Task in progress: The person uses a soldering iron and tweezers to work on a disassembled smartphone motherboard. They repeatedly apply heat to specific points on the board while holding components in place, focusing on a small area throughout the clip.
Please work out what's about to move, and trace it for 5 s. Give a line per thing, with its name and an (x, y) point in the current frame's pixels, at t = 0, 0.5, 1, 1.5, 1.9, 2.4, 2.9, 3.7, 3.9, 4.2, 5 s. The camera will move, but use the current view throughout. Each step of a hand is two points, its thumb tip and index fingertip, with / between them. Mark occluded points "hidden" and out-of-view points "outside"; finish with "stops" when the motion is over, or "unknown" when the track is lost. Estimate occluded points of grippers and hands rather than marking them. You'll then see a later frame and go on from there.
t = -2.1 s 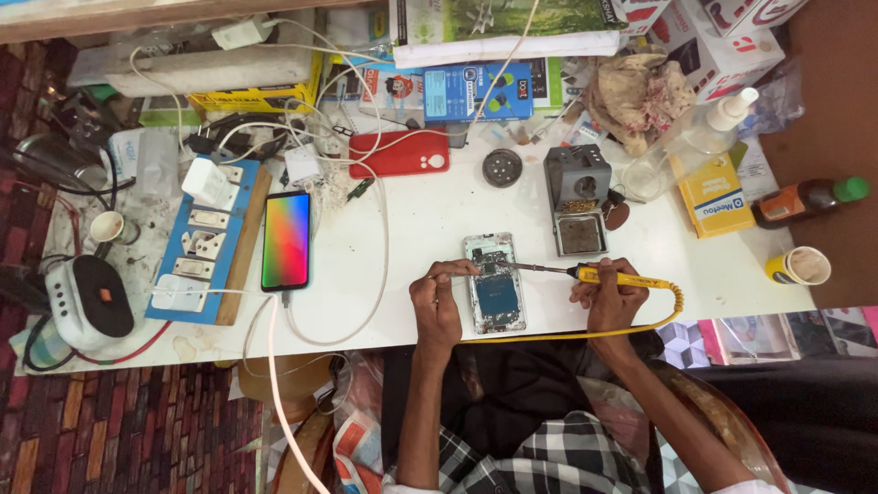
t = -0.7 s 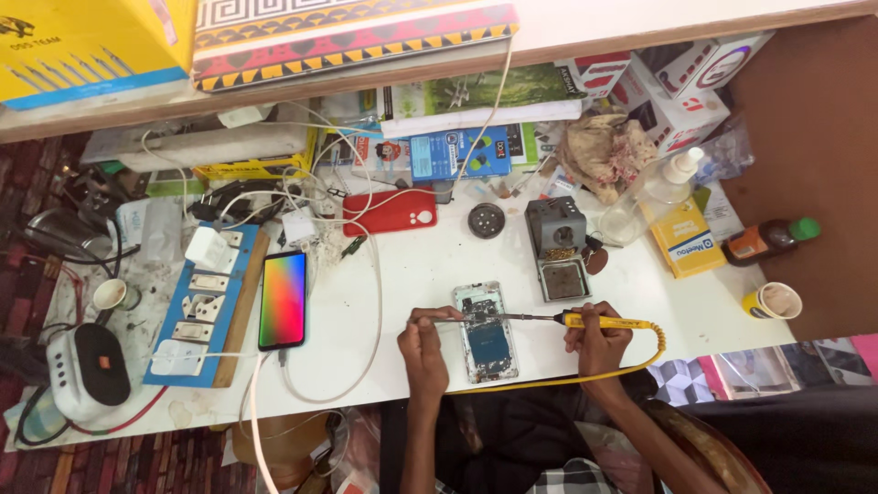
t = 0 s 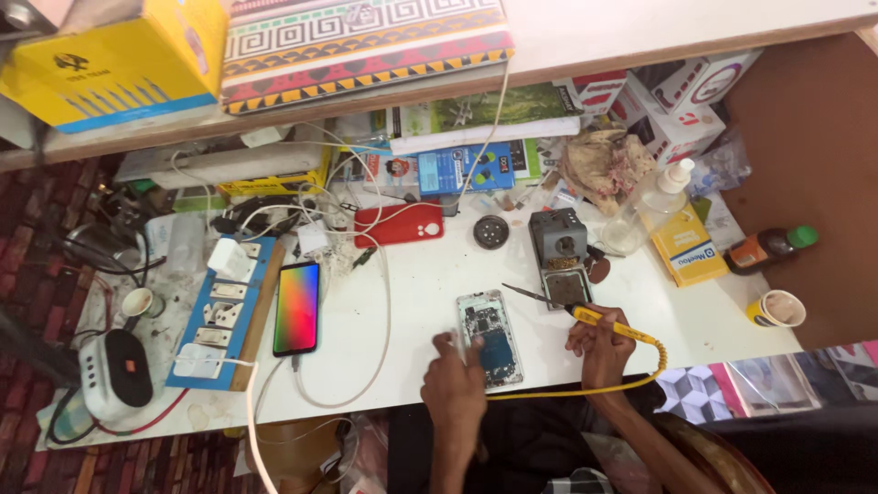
disassembled smartphone with exposed motherboard: (490, 339) (500, 324) (487, 326) (487, 326) (487, 326) (487, 326) (475, 326) stops
left hand: (474, 338)/(452, 340) (470, 337)/(468, 313) (523, 325)/(508, 313) (544, 303)/(527, 290) (555, 303)/(534, 287) (557, 327)/(531, 309) (511, 366)/(475, 348) (417, 307)/(450, 314) (411, 304)/(427, 294) (428, 305)/(431, 296) (415, 294)/(422, 281)
right hand: (611, 312)/(587, 312) (613, 311)/(588, 313) (611, 306)/(588, 308) (605, 320)/(585, 319) (604, 319)/(579, 319) (607, 308)/(584, 308) (606, 311)/(581, 314) (589, 307)/(574, 321) (590, 310)/(575, 324) (588, 308)/(573, 320) (592, 313)/(584, 330)

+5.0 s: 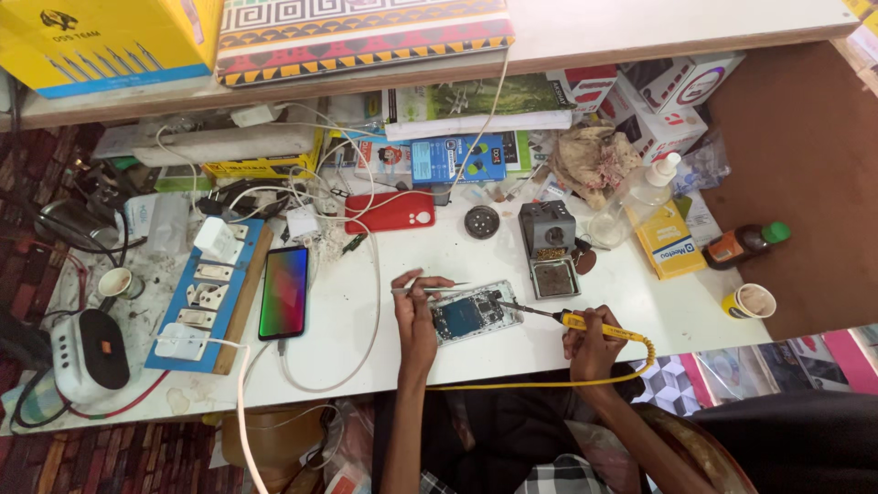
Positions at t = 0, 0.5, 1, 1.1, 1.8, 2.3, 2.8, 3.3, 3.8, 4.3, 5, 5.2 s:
yellow soldering iron: (573, 321) (574, 321) (571, 322) (571, 323) (568, 321) (569, 325) (553, 325) (576, 316) (571, 319) stops
metal tweezers: (431, 288) (450, 302) (451, 300) (452, 301) (444, 297) (446, 302) (433, 306) (439, 305) (443, 302) (455, 303) (447, 304) (444, 304)
left hand: (417, 281)/(424, 269) (439, 289)/(453, 301) (447, 296)/(448, 287) (444, 293)/(445, 281) (445, 292)/(444, 283) (445, 297)/(436, 283) (438, 295)/(419, 273) (440, 298)/(432, 278) (437, 294)/(439, 278) (444, 291)/(463, 291) (440, 302)/(456, 305) (439, 302)/(455, 305)
right hand: (590, 308)/(582, 324) (590, 309)/(583, 326) (586, 310)/(583, 328) (585, 311)/(583, 328) (583, 309)/(576, 325) (585, 312)/(574, 328) (552, 336)/(556, 318) (596, 302)/(576, 312) (589, 304)/(573, 318) (578, 309)/(573, 328) (572, 307)/(572, 329) (580, 305)/(572, 325)

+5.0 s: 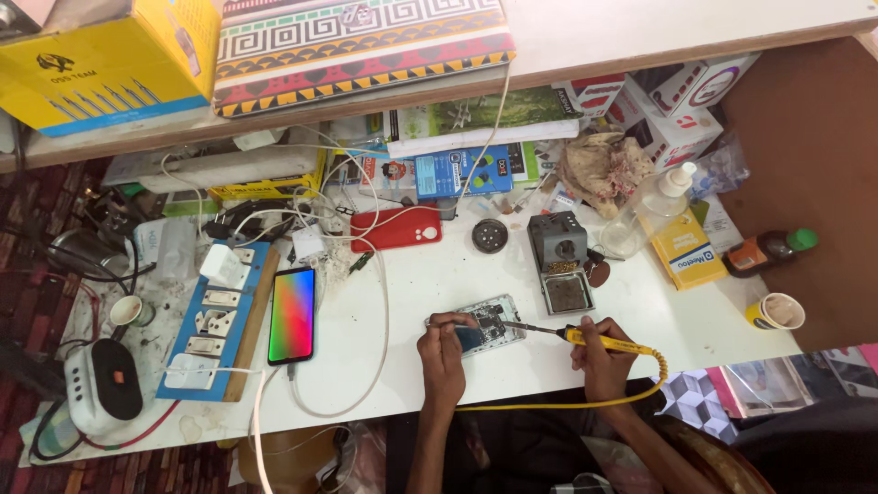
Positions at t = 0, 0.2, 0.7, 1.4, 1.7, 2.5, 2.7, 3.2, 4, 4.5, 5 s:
right hand: (585, 320)/(586, 342) (593, 317)/(585, 337) (578, 326)/(571, 326) (592, 314)/(578, 322) stops

